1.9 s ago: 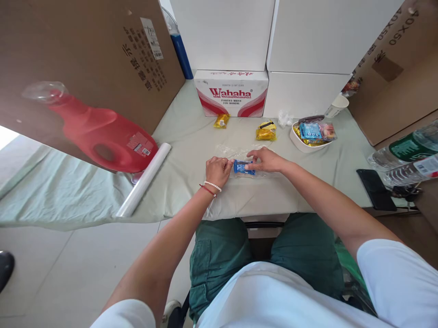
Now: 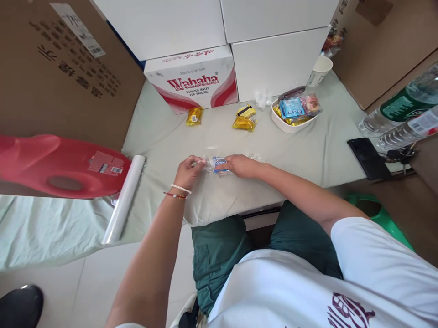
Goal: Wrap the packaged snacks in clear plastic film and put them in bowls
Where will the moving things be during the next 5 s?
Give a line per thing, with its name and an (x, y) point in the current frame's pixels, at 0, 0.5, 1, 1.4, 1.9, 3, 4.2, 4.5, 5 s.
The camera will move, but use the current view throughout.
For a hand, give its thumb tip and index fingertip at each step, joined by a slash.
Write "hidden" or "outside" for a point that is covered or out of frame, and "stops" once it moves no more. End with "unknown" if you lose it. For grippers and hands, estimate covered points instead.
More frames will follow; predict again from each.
blue snack packet: (220, 165) (220, 168) (220, 167) (227, 165) (213, 170) hidden (297, 99) stops
clear plastic film sheet: (218, 164) (222, 166) (222, 165) (231, 165) (213, 170) hidden (306, 103) stops
left hand: (207, 160)/(201, 164) (217, 149)/(204, 149) (214, 161)/(210, 156) (230, 179)/(228, 162) (231, 181)/(232, 175) (213, 191)/(216, 186) stops
right hand: (230, 169)/(218, 171) (225, 171)/(218, 173) (228, 173)/(220, 175) (246, 161)/(245, 154) (213, 160)/(214, 157) unknown

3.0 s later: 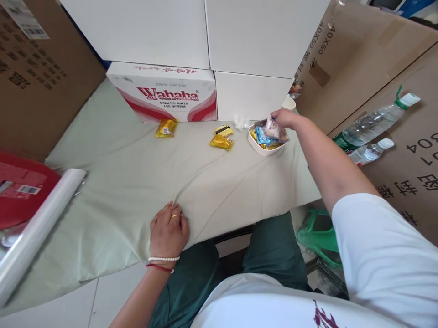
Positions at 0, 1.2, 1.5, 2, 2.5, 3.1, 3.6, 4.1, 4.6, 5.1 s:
clear plastic film sheet: (240, 122) (234, 122) (239, 131) (248, 123) (256, 115) (256, 117) (253, 120) (252, 126) (256, 135) (272, 119)
left hand: (182, 216)/(185, 210) (181, 217)/(185, 211) (180, 217)/(184, 211) (182, 215)/(184, 211) (180, 216)/(183, 211) (180, 216)/(184, 210) (179, 216)/(182, 211) (251, 148)/(246, 149) (255, 147)/(256, 146) (264, 137)/(261, 130)

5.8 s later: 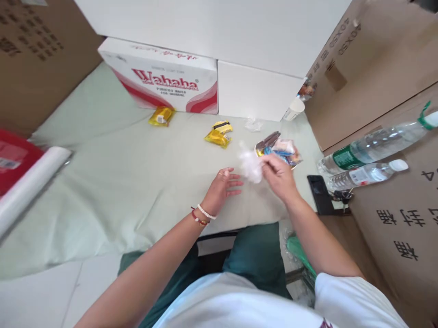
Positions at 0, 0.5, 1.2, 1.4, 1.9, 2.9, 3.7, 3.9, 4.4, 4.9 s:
clear plastic film sheet: (250, 165) (203, 219) (207, 220) (207, 221) (205, 227) (209, 209) (199, 198) (200, 203) (194, 197) (196, 198)
left hand: (227, 170)/(232, 169) (199, 225)/(191, 213) (161, 239)/(160, 239) (155, 229)/(151, 230) (166, 204)/(156, 205) (187, 216)/(181, 218) (179, 207)/(179, 188) (182, 210)/(178, 189) (174, 204)/(168, 185) (176, 205)/(167, 185)
right hand: (262, 164)/(257, 164) (222, 213)/(221, 211) (238, 211)/(241, 209) (244, 224)/(246, 222) (229, 228)/(223, 221) (229, 192)/(234, 194) (235, 181)/(235, 182) (219, 173)/(226, 172) (208, 210)/(202, 198) (221, 147)/(225, 134)

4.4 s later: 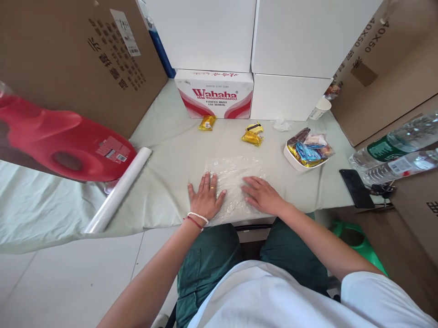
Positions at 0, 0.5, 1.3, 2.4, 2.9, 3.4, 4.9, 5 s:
clear plastic film sheet: (236, 185) (238, 186) (233, 192) (237, 176) (230, 175) (227, 181) hidden (225, 171)
yellow snack packet: (252, 138) (251, 137) (234, 180) (234, 180) (233, 179) (225, 181) hidden (225, 171)
left hand: (222, 190)/(215, 175) (223, 190)/(214, 175) (214, 188)/(210, 174) (179, 172)/(182, 165) (225, 188)/(233, 182) (209, 174)/(206, 175) (212, 198)/(213, 196) (214, 198)/(215, 195)
right hand: (250, 194)/(244, 185) (255, 144)/(258, 133) (250, 200)/(247, 183) (252, 158)/(251, 154) (234, 167)/(229, 169) (232, 189)/(224, 189) (218, 177)/(224, 171) (230, 174)/(231, 169)

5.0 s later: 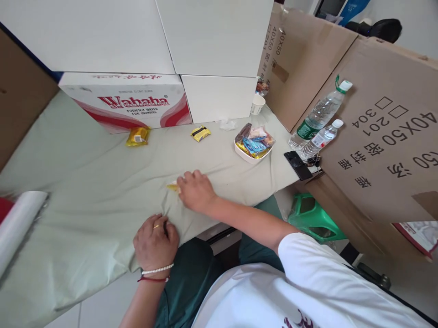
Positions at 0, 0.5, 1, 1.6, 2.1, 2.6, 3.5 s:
clear plastic film sheet: (174, 188) (263, 146) (262, 147) (257, 146) (253, 145) (258, 144) (260, 139)
yellow snack packet: (174, 188) (263, 146) (262, 147) (257, 146) (254, 144) (258, 143) (260, 139)
white bowl of snacks: (253, 145) (253, 145) (253, 145) (253, 145) (256, 137) (252, 137) (247, 138)
left hand: (168, 223)/(168, 219) (171, 223)/(170, 217) (170, 225)/(170, 219) (216, 129)/(215, 124) (250, 132)/(249, 128) unknown
right hand: (179, 190)/(180, 183) (270, 141)/(272, 141) (271, 149)/(270, 143) (256, 150)/(258, 140) (257, 148)/(257, 137) (259, 149)/(263, 136) (248, 151)/(251, 139)

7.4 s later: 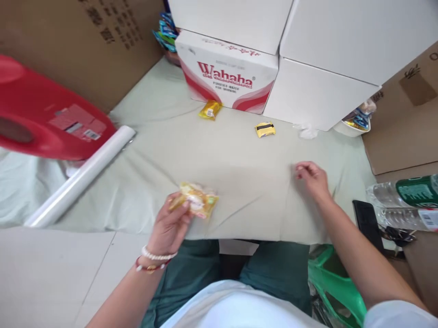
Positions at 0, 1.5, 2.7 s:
clear plastic film sheet: (198, 200) (315, 158) (315, 158)
yellow snack packet: (198, 200) (315, 158) (315, 158)
clear plastic film sheet: (308, 132) (300, 126) (246, 221)
left hand: (190, 201)/(184, 195) (173, 204)/(171, 191) (216, 199)/(211, 205)
right hand: (299, 166)/(296, 166) (300, 124)/(302, 128) (274, 257)/(264, 259)

